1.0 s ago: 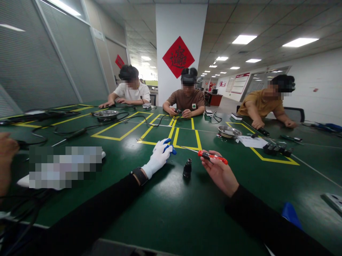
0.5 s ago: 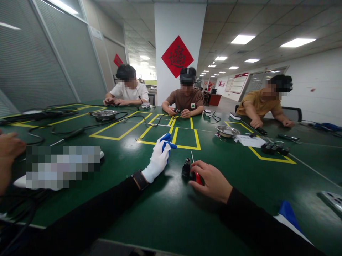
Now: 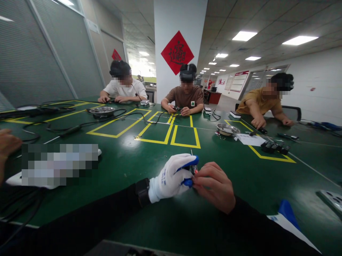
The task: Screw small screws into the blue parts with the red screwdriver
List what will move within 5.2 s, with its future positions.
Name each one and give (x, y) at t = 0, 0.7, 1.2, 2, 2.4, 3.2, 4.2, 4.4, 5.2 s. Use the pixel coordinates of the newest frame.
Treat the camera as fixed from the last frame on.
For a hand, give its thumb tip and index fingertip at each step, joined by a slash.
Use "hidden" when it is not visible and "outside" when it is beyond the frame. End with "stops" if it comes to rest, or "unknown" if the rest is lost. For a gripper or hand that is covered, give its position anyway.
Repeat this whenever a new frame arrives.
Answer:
red and black screwdriver: (195, 171) (195, 171) (195, 171) (195, 171) (195, 171) (195, 171) (195, 171) (195, 171) (200, 182)
small black connector part: (191, 171) (191, 171) (186, 165) stops
left hand: (192, 183)/(193, 176) (189, 174)/(186, 142) (190, 174)/(193, 154) (189, 175)/(192, 162) (189, 175)/(192, 161) (191, 177)/(190, 154) (200, 138)/(186, 120) (193, 134)/(190, 121) (193, 174)/(193, 156)
right hand: (196, 184)/(194, 183) (199, 167)/(197, 167) (192, 169)/(191, 170) (192, 171)/(191, 172) (192, 171)/(191, 173) (202, 171)/(192, 169) (176, 181)/(180, 191) (173, 190)/(179, 204) (204, 172)/(196, 171)

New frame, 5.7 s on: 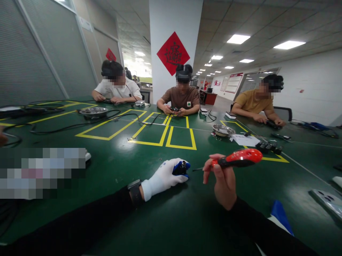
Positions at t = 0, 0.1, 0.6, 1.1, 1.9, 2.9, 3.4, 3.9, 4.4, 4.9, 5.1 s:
red and black screwdriver: (231, 161) (236, 169) (224, 175) (221, 168) (220, 158) (221, 163) (228, 173) (223, 163) (225, 168) (231, 166) (229, 169)
left hand: (188, 178)/(189, 167) (188, 178)/(189, 169) (189, 179)/(189, 170) (188, 176)/(187, 175) (187, 175)/(185, 173) (186, 173)/(184, 172) (187, 174)/(185, 171) (190, 174)/(187, 174) (189, 175)/(187, 174) (187, 179)/(187, 161) (188, 177)/(187, 164)
right hand: (215, 164)/(211, 158) (219, 170)/(212, 166) (205, 177)/(202, 169) (202, 172)/(204, 162) (204, 165)/(207, 155) (201, 167)/(205, 162) (202, 169)/(211, 172) (204, 166)/(202, 164) (203, 169)/(202, 167) (218, 162)/(212, 164) (212, 166)/(208, 167)

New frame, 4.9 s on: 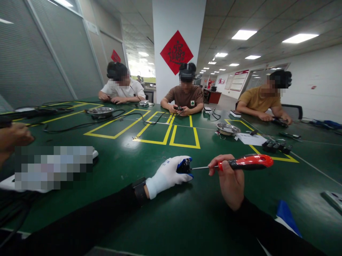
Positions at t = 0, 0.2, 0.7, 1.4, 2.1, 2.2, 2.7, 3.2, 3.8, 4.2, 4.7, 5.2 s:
red and black screwdriver: (236, 164) (234, 167) (231, 169) (218, 161) (230, 159) (228, 160) (221, 162) (228, 161) (229, 160) (229, 161) (242, 162) (199, 184)
left hand: (191, 177)/(191, 159) (191, 174)/(191, 162) (191, 174)/(191, 164) (191, 174)/(191, 170) (191, 179)/(191, 163) (191, 178)/(190, 161) (193, 175)/(190, 171) (191, 171)/(190, 169) (193, 176)/(191, 154) (192, 187)/(191, 163) (184, 163)/(184, 160) (180, 153)/(182, 159)
right hand: (223, 159)/(217, 162) (216, 163)/(212, 165) (211, 167)/(208, 168) (215, 155)/(213, 158) (221, 155)/(217, 160) (220, 155)/(217, 159) (216, 157)/(216, 159) (220, 157)/(220, 158) (221, 157)/(220, 159) (226, 157)/(225, 160) (232, 156)/(229, 155) (200, 175)/(193, 178)

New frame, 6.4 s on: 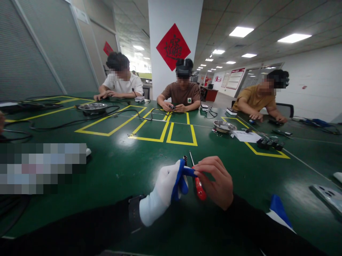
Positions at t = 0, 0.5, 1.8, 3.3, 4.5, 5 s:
red and black screwdriver: (198, 181) (198, 181) (198, 181) (197, 183) (209, 175) (207, 175)
left hand: (182, 160)/(190, 175) (186, 177)/(185, 149) (188, 177)/(190, 171) (183, 158)/(186, 149) (160, 138)/(175, 140) (164, 139)/(176, 141)
right hand: (197, 171)/(196, 170) (194, 167)/(192, 168) (191, 173)/(186, 173) (200, 172)/(190, 177) (204, 168)/(204, 168) (203, 167)/(203, 168)

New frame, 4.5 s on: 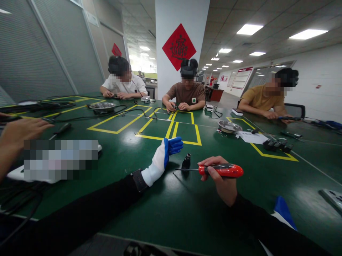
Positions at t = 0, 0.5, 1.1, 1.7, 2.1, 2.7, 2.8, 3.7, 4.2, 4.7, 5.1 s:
red and black screwdriver: (213, 170) (211, 170) (238, 164) (233, 167) (233, 166) (234, 164) (226, 163) (227, 149) (236, 163) (230, 169) (229, 169)
left hand: (166, 137)/(180, 139) (169, 137)/(181, 140) (180, 153)/(185, 144) (180, 151)/(184, 144) (190, 170)/(192, 153) (190, 172)/(193, 154) (191, 177)/(192, 152) (177, 146)/(184, 140) (190, 172)/(193, 154) (190, 172)/(194, 159) (192, 171)/(194, 159)
right hand: (207, 165)/(207, 166) (207, 165)/(207, 166) (236, 157)/(231, 161) (228, 160)/(225, 162) (226, 160)/(223, 161) (233, 149)/(231, 157) (225, 147)/(226, 154) (230, 144)/(220, 146) (223, 165)/(221, 161) (215, 173)/(215, 164) (216, 173)/(215, 164)

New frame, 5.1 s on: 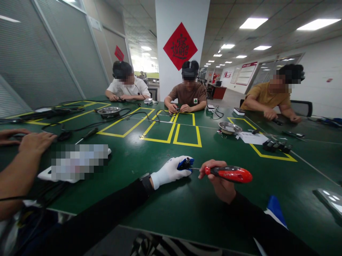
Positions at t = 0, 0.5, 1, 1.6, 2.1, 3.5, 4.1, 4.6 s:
red and black screwdriver: (221, 172) (221, 167) (224, 165) (220, 157) (218, 161) (217, 174) (222, 175) (221, 175)
right hand: (210, 175)/(210, 168) (206, 167)/(209, 164) (207, 163)/(211, 161) (211, 159)/(211, 151) (208, 165)/(209, 155) (206, 172)/(210, 168) (207, 175)/(210, 171) (207, 175)/(210, 170)

